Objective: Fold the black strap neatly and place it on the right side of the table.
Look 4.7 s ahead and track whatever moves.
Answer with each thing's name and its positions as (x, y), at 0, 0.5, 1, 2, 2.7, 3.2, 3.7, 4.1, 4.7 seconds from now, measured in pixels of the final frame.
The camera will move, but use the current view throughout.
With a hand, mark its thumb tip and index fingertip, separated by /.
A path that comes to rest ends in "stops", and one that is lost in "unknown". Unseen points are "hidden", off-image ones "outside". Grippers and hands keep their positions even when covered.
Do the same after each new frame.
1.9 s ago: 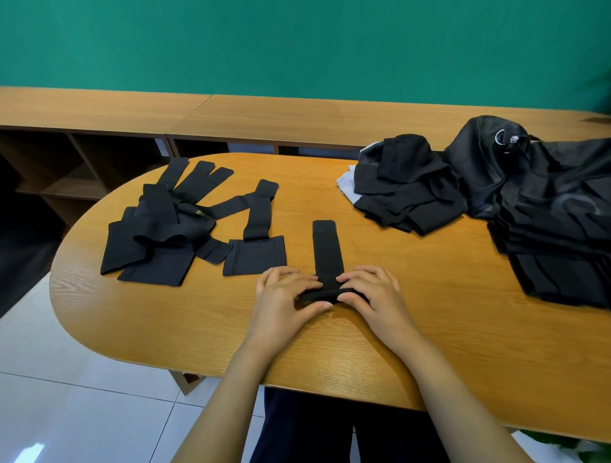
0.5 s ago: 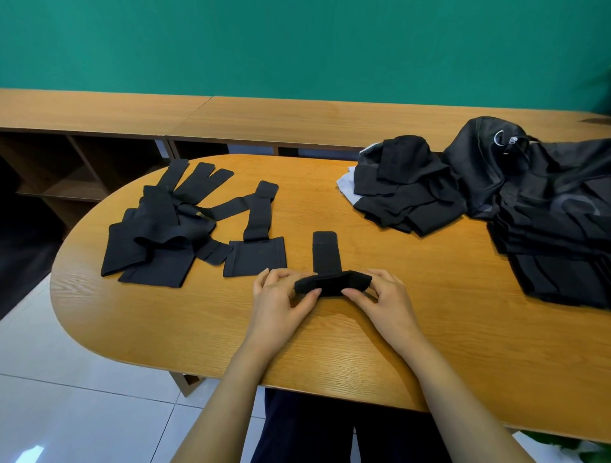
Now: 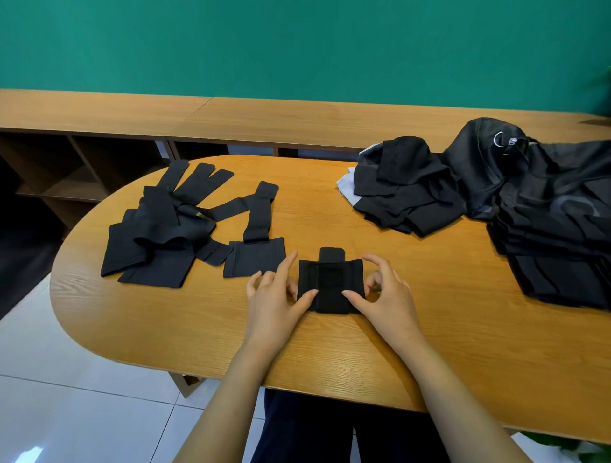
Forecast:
black wrist strap: (330, 285) (338, 294) (339, 294) (333, 289) (330, 281) (333, 278) (331, 274) (328, 274) (553, 277)
left hand: (312, 286)/(293, 247) (324, 292)/(315, 264) (342, 322)/(334, 280) (334, 306)/(326, 280) (320, 287)/(314, 259) (318, 288)/(298, 247) (317, 285)/(311, 262) (315, 287)/(308, 266) (388, 301)/(373, 270)
right hand: (343, 288)/(360, 255) (350, 278)/(353, 249) (356, 273)/(352, 250) (340, 292)/(336, 280) (346, 286)/(345, 279) (356, 278)/(366, 255) (356, 276)/(355, 274) (325, 316)/(326, 294) (534, 299)/(546, 272)

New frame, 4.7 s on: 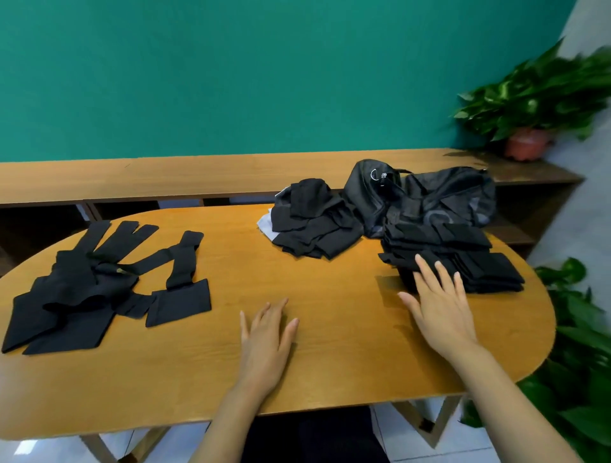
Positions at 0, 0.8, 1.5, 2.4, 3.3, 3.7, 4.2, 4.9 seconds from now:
black wrist strap: (180, 299) (180, 299) (199, 294) (219, 306) (270, 318) (274, 322) (256, 315) (254, 324)
left hand: (293, 316)/(284, 293) (289, 316)/(286, 297) (222, 316)/(213, 300) (185, 271)/(181, 262) (207, 280)/(196, 262) (266, 337)/(266, 318) (243, 333)/(247, 326) (247, 341)/(244, 323)
right hand: (400, 292)/(413, 270) (378, 299)/(384, 269) (257, 318)/(264, 290) (209, 297)/(207, 276) (249, 313)/(259, 282) (279, 324)/(280, 298) (255, 333)/(260, 307) (260, 326)/(258, 322)

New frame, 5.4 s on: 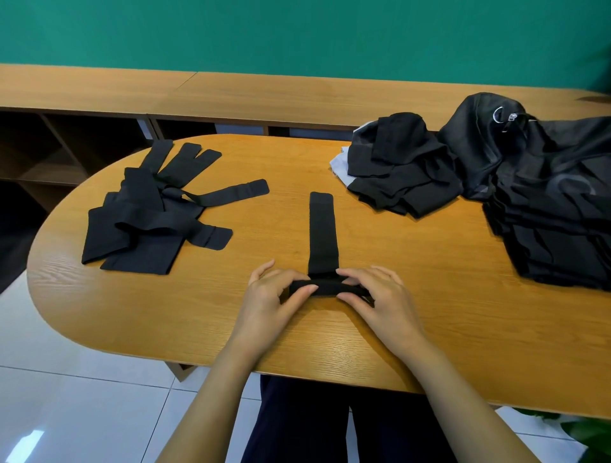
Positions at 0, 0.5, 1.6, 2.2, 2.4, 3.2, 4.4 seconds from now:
black wrist strap: (327, 284) (326, 270) (324, 273) (325, 282) (325, 286) (326, 290) (326, 278)
left hand: (316, 283)/(315, 278) (306, 277)/(302, 250) (322, 294)/(319, 278) (328, 303)/(321, 279) (322, 294)/(321, 283) (322, 295)/(322, 286) (308, 284)/(290, 241)
right hand: (338, 291)/(335, 264) (345, 283)/(355, 244) (331, 300)/(327, 275) (340, 288)/(331, 286) (333, 298)/(330, 280) (333, 303)/(328, 282) (340, 284)/(360, 243)

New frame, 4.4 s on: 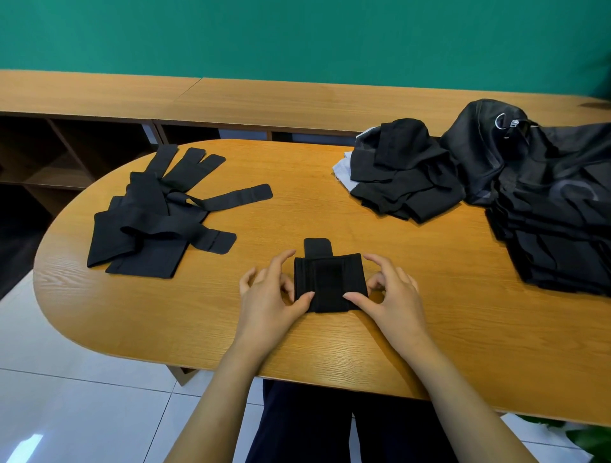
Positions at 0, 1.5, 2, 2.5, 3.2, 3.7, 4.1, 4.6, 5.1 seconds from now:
black wrist strap: (329, 283) (327, 279) (328, 282) (330, 289) (333, 285) (326, 279) (328, 283) (324, 273) (338, 259)
left hand: (311, 288)/(294, 245) (327, 300)/(323, 277) (328, 300)/(325, 290) (323, 300)/(324, 289) (316, 294)/(320, 283) (311, 284)/(284, 237) (328, 303)/(315, 269) (319, 286)/(311, 263) (335, 283)/(317, 250)
right hand: (343, 289)/(363, 248) (339, 294)/(330, 277) (340, 297)/(333, 289) (346, 292)/(337, 284) (349, 291)/(351, 276) (347, 286)/(365, 245) (357, 276)/(369, 250) (346, 289)/(340, 294) (354, 295)/(362, 282)

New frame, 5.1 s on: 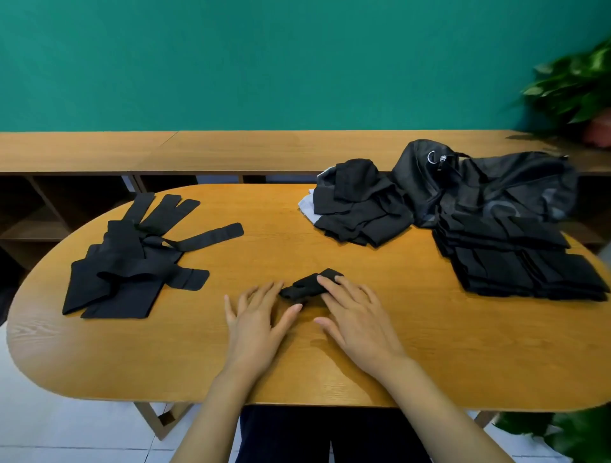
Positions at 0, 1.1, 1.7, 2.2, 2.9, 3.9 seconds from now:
black wrist strap: (310, 286) (505, 270) (470, 264) stops
black wrist strap: (126, 299) (126, 299) (126, 299) (126, 299) (202, 284) (251, 299)
black wrist strap: (87, 285) (87, 285) (87, 285) (84, 278) (176, 295) (208, 286)
left hand: (297, 305)/(284, 277) (350, 315)/(335, 288) (306, 299)/(300, 277) (163, 284)/(157, 268) (157, 295)/(142, 277) (203, 300)/(207, 296)
right hand: (316, 315)/(326, 304) (486, 286)/(503, 280) (335, 286)/(338, 260) (193, 305)/(190, 275) (270, 282)/(278, 261) (268, 315)/(275, 302)

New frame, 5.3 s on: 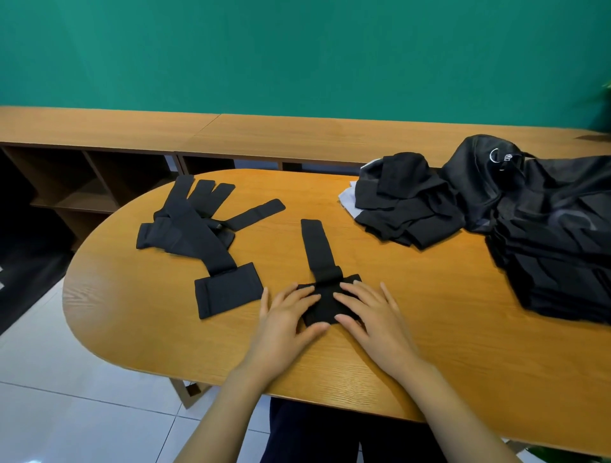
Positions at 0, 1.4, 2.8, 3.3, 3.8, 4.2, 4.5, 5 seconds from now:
black wrist strap: (328, 296) (324, 308) (320, 299) (319, 300) (322, 306) (322, 311) stops
left hand: (328, 318)/(321, 287) (310, 303)/(318, 295) (326, 325)/(317, 295) (318, 313)/(318, 308) (330, 324)/(320, 300) (322, 318)/(321, 309) (327, 322)/(322, 303) (323, 316)/(324, 307)
right hand: (338, 311)/(331, 288) (335, 319)/(335, 291) (342, 310)/(334, 296) (330, 327)/(328, 300) (339, 314)/(332, 309) (333, 323)/(331, 304) (337, 321)/(331, 312) (337, 319)/(330, 308)

